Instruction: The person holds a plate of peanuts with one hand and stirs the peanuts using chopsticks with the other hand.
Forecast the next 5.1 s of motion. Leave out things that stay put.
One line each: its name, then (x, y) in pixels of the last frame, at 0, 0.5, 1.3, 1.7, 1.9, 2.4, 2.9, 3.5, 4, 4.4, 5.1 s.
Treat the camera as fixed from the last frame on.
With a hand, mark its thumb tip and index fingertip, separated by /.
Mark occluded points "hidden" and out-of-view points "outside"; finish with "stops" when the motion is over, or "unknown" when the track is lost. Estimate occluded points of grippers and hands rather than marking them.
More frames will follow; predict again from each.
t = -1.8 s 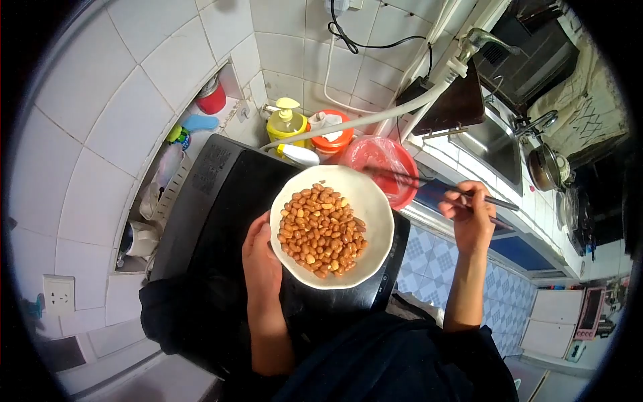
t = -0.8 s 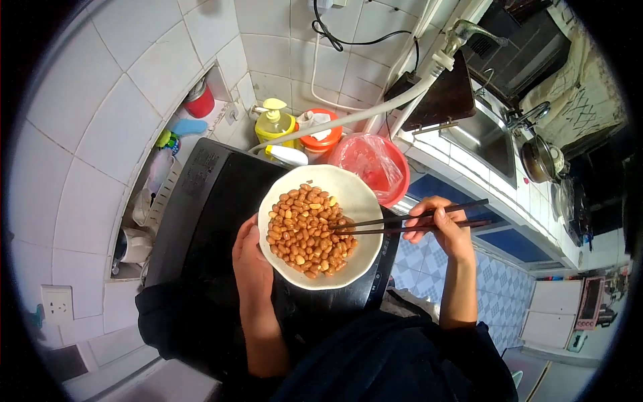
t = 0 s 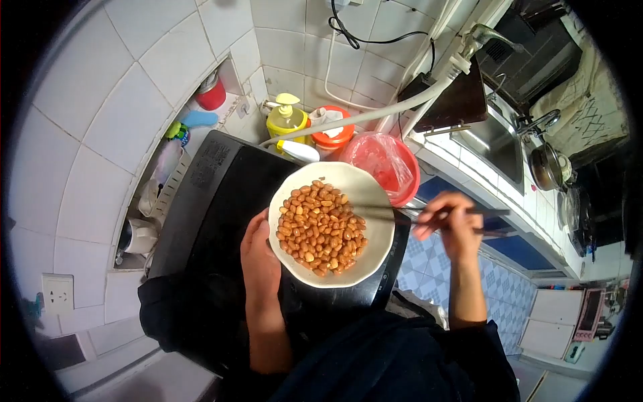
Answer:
dark chopsticks: (427, 215) (391, 230) (435, 193) (444, 179) (443, 183) (402, 197) (446, 180) (426, 204) (399, 205) (412, 182) (423, 228)
right hand: (462, 209)/(431, 203) (416, 225)/(391, 220) (483, 201)/(458, 189) (472, 180)/(458, 172) (462, 179)/(449, 174) (431, 193)/(411, 186) (489, 186)/(468, 177) (452, 194)/(436, 193) (416, 189)/(398, 193) (430, 166)/(415, 169) (450, 209)/(430, 211)

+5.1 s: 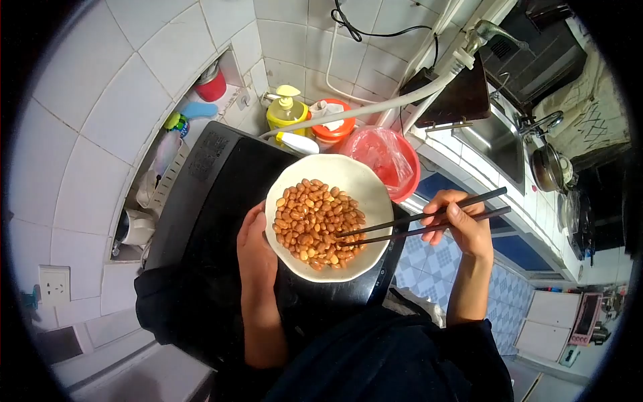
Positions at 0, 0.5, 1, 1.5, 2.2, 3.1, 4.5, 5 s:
dark chopsticks: (423, 223) (426, 217) (440, 175) (373, 247) (390, 231) (438, 180) (419, 214) (447, 191)
right hand: (451, 205)/(430, 206) (467, 198)/(443, 202) (458, 167)/(446, 163) (377, 257)/(367, 243) (399, 237)/(391, 225) (484, 187)/(465, 178) (447, 207)/(427, 202) (490, 193)/(469, 183)

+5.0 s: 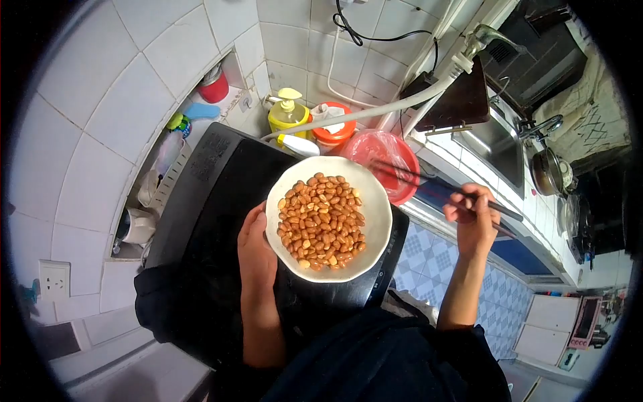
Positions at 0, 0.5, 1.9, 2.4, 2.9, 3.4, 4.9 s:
dark chopsticks: (445, 193) (440, 219) (385, 224) (388, 222) (385, 222) (404, 202) (394, 208)
right hand: (487, 195)/(466, 186) (461, 213)/(440, 203) (402, 221)/(385, 216) (408, 219)/(391, 214) (404, 219)/(387, 215) (433, 191)/(415, 189) (416, 204)/(400, 195)

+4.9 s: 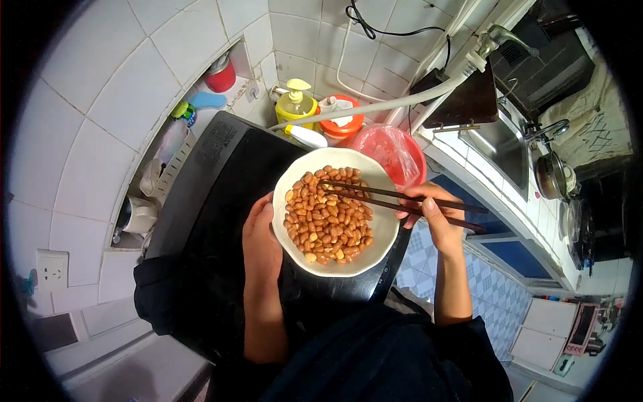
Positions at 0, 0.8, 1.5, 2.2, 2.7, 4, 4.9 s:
dark chopsticks: (405, 203) (410, 197) (409, 198) (406, 209) (420, 221) (411, 228) (445, 230)
right hand: (428, 199)/(410, 189) (438, 191)/(422, 185) (434, 192)/(419, 186) (438, 204)/(419, 194) (432, 222)/(421, 210) (423, 232)/(413, 223) (465, 229)/(451, 223)

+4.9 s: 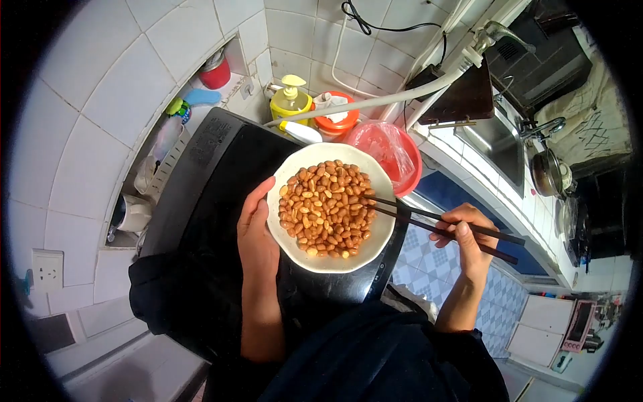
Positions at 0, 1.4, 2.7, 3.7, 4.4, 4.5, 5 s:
dark chopsticks: (442, 225) (431, 224) (430, 218) (426, 222) (443, 173) (454, 176) (416, 219)
right hand: (462, 224)/(447, 218) (453, 220)/(435, 218) (454, 212)/(434, 210) (439, 215)/(424, 214) (460, 170)/(449, 164) (482, 180)/(467, 171) (418, 206)/(405, 210)

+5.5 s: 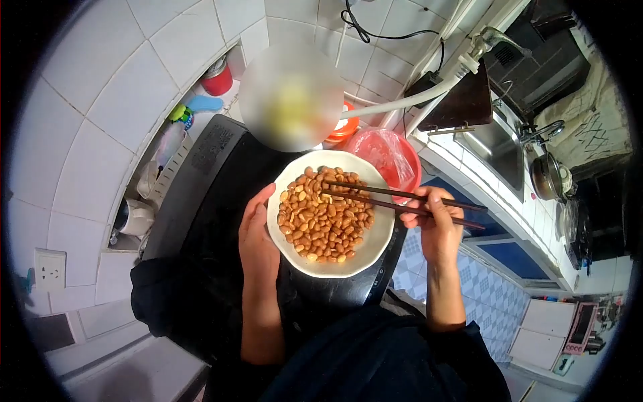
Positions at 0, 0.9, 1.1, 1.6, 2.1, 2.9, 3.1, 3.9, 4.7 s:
dark chopsticks: (404, 203) (391, 235) (391, 218) (413, 219) (397, 215) (394, 250) (395, 241) (373, 264) (400, 240)
right hand: (437, 192)/(420, 192) (405, 223)/(391, 225) (418, 209)/(404, 209) (444, 211)/(422, 207) (393, 215)/(380, 217) (390, 256)/(381, 249) (391, 246)/(382, 236) (367, 271)/(358, 260) (410, 239)/(399, 236)

